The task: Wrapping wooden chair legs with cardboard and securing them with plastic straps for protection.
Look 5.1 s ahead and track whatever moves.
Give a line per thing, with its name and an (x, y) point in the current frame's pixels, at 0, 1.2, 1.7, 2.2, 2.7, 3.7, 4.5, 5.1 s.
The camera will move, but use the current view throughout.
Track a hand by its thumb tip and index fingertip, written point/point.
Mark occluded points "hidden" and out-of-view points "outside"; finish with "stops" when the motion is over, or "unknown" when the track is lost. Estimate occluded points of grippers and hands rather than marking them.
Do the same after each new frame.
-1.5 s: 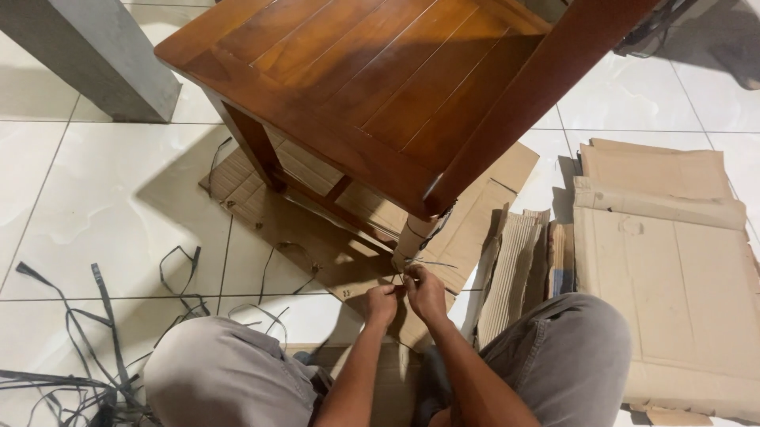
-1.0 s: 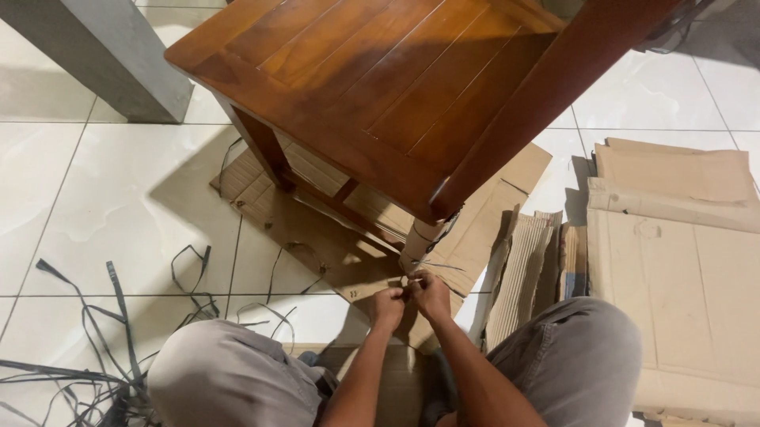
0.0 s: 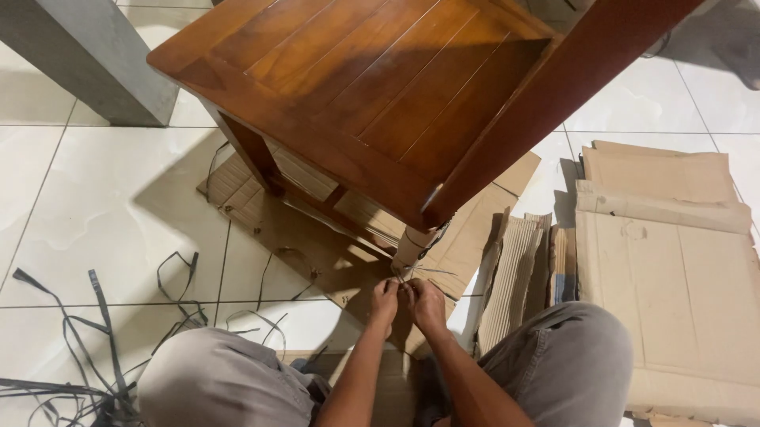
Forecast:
left hand: (396, 278)/(393, 280) (392, 285)/(390, 285) (383, 286)/(381, 289) (389, 289)/(398, 292) (388, 285)/(393, 284) (405, 294)/(407, 289) stops
right hand: (406, 287)/(407, 286) (417, 285)/(419, 285) (425, 273)/(427, 276) (433, 269)/(431, 271) (435, 271)/(437, 271) (407, 275)/(403, 286) (407, 286)/(404, 282) (409, 290)/(403, 281)

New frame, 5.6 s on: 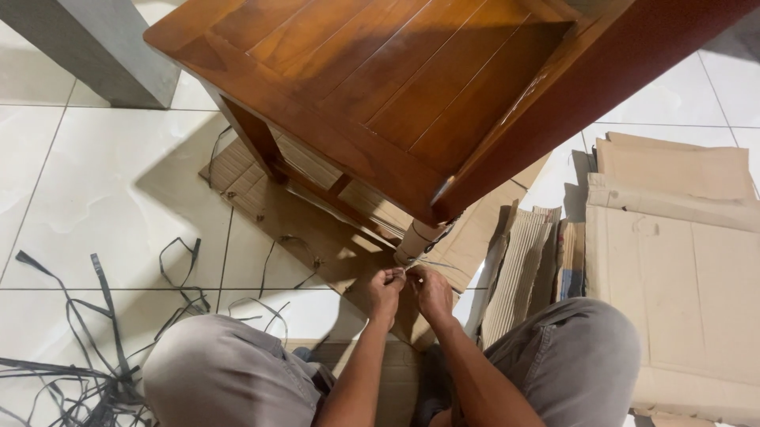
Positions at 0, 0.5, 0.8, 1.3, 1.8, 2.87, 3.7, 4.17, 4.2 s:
left hand: (404, 276)/(404, 270) (405, 265)/(392, 269) (405, 268)/(399, 269) (406, 264)/(395, 271) (405, 268)/(392, 272) (400, 273)/(398, 270) (395, 269)/(397, 269) (382, 259)/(379, 263) (381, 255)/(379, 258)
right hand: (411, 282)/(408, 277) (409, 276)/(410, 274) (411, 279)/(411, 275) (410, 279)/(410, 273) (411, 280)/(410, 274) (423, 274)/(426, 281) (434, 270)/(434, 282) (469, 262)/(460, 272) (471, 258)/(463, 268)

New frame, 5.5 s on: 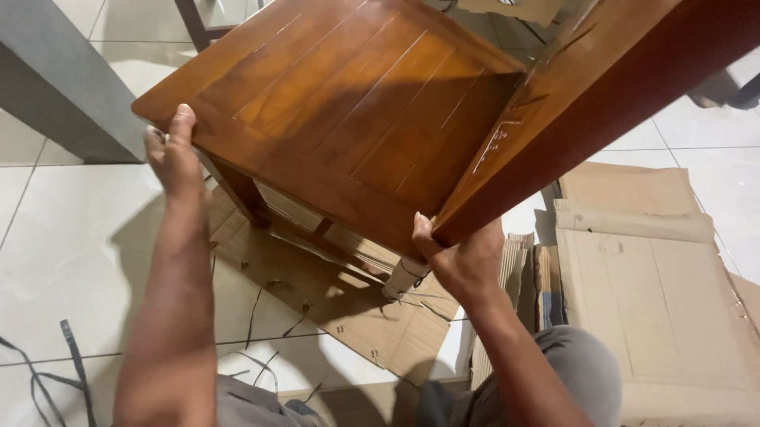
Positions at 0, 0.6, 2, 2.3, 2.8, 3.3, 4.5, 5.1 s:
wooden chair: (350, 107) (361, 78) (335, 124) (334, 123) stops
corrugated cardboard strip: (513, 273) (513, 273) (513, 273) (513, 273) (513, 273) (513, 273) (527, 271) (497, 279)
left hand: (191, 105)/(175, 118) (214, 106)/(202, 102) (261, 273)/(234, 262) (284, 297)/(264, 292) (380, 304)/(372, 304) (409, 325)/(407, 324) (411, 328)/(409, 326) (410, 310)/(410, 300)
right hand: (413, 226)/(450, 206) (457, 168)/(486, 132) (493, 157)/(498, 143) (524, 175)/(512, 162) (492, 255)/(495, 249) (493, 304)/(499, 288) (504, 299)/(505, 290) (469, 290)/(467, 282)

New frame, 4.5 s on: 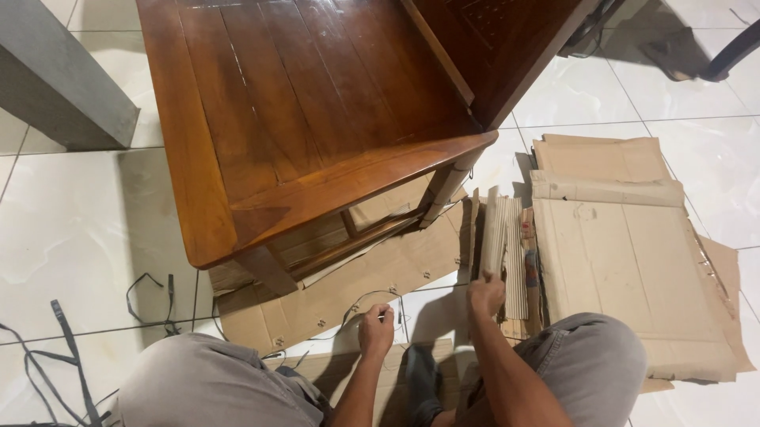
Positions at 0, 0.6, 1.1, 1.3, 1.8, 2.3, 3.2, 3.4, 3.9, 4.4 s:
corrugated cardboard strip: (494, 247) (459, 248) (365, 289) (319, 298) (201, 312) (236, 266) (250, 266) (243, 269) (253, 263) (234, 269)
thin plastic strap: (378, 292) (378, 292) hidden hidden hidden (287, 325) (300, 314) (301, 312) (302, 310) (311, 302)
left hand: (389, 311)/(388, 309) (387, 292)/(388, 282) (389, 297)/(357, 255) (360, 295)/(314, 271) (258, 293)/(200, 293) (280, 268)/(250, 252) (284, 269)/(250, 256) (281, 264)/(241, 247) (287, 266)/(256, 255) (278, 263)/(228, 256)
right hand: (482, 281)/(483, 272) (446, 272)/(444, 264) (372, 298)/(364, 294) (342, 303)/(336, 307) (284, 339)/(283, 312) (285, 340)/(284, 316) (299, 310)/(301, 296) (302, 312)/(304, 298) (305, 319)/(307, 306) (322, 323)/(324, 312)

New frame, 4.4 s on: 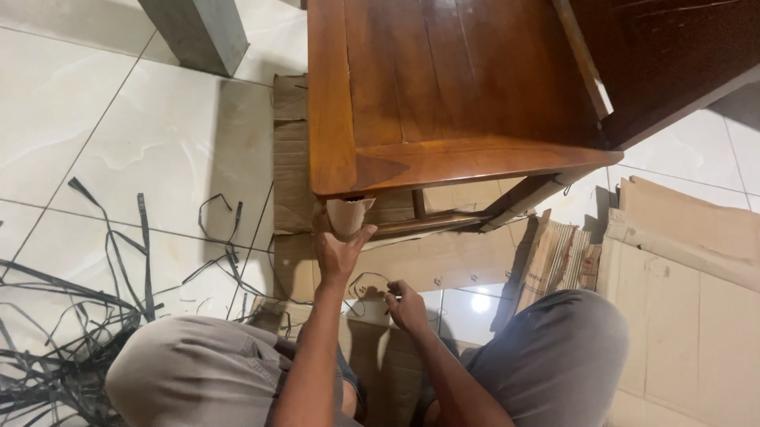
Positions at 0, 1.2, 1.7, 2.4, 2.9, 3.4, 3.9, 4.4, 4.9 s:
corrugated cardboard strip: (347, 218) (346, 222) (346, 222) (346, 222) (346, 222) (344, 205) (357, 198) (354, 205) (354, 212)
thin plastic strap: (375, 275) (398, 261) (402, 278) (415, 277) (388, 263) (418, 234) (402, 189) (385, 240) (378, 241)
left hand: (385, 225)/(338, 207) (369, 265)/(370, 268) (393, 272)/(401, 265) (386, 269)/(385, 274) (376, 256)/(374, 260) (373, 213)/(336, 194) (385, 205)/(357, 183) (369, 193)/(351, 177) (380, 208)/(338, 179)
right hand: (387, 296)/(389, 288) (410, 262)/(404, 264) (415, 260)/(412, 279) (445, 263)/(445, 267) (401, 265)/(398, 273) (432, 231)/(429, 240) (406, 186)/(413, 204) (382, 181)/(389, 204) (380, 198)/(389, 213)

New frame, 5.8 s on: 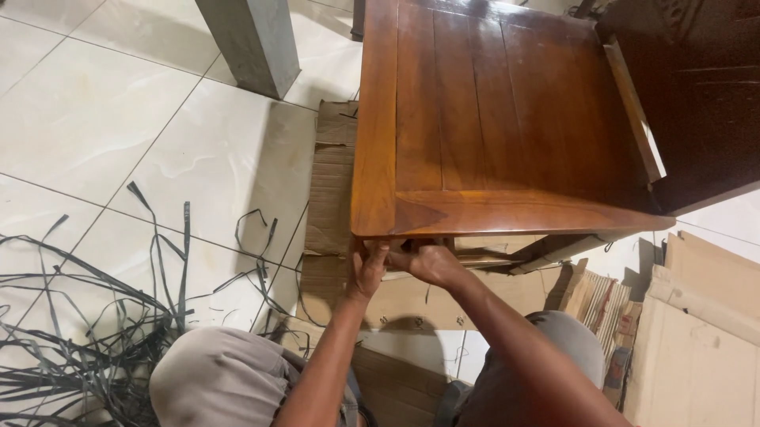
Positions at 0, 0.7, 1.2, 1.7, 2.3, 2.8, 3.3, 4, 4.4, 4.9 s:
thin plastic strap: hidden (360, 252) (341, 233) (368, 251) (380, 256) (384, 254) (386, 256) (396, 260) (394, 267) (394, 271)
left hand: (397, 237)/(383, 218) (352, 217)/(350, 208) (341, 231)/(338, 229) (365, 257)/(365, 261) (377, 259)/(372, 264) (381, 260)/(380, 261) (382, 262)/(381, 262) (392, 265)/(392, 264) (395, 268)/(394, 267) (396, 271)/(396, 264)
right hand: (387, 263)/(401, 256) (377, 258)/(381, 251) (378, 265)/(384, 257) (374, 267)/(395, 261) (388, 263)/(405, 262) (393, 259)/(411, 261) (396, 253)/(413, 261) (408, 274)/(405, 263) (399, 301)/(395, 295) (394, 316)/(388, 308)

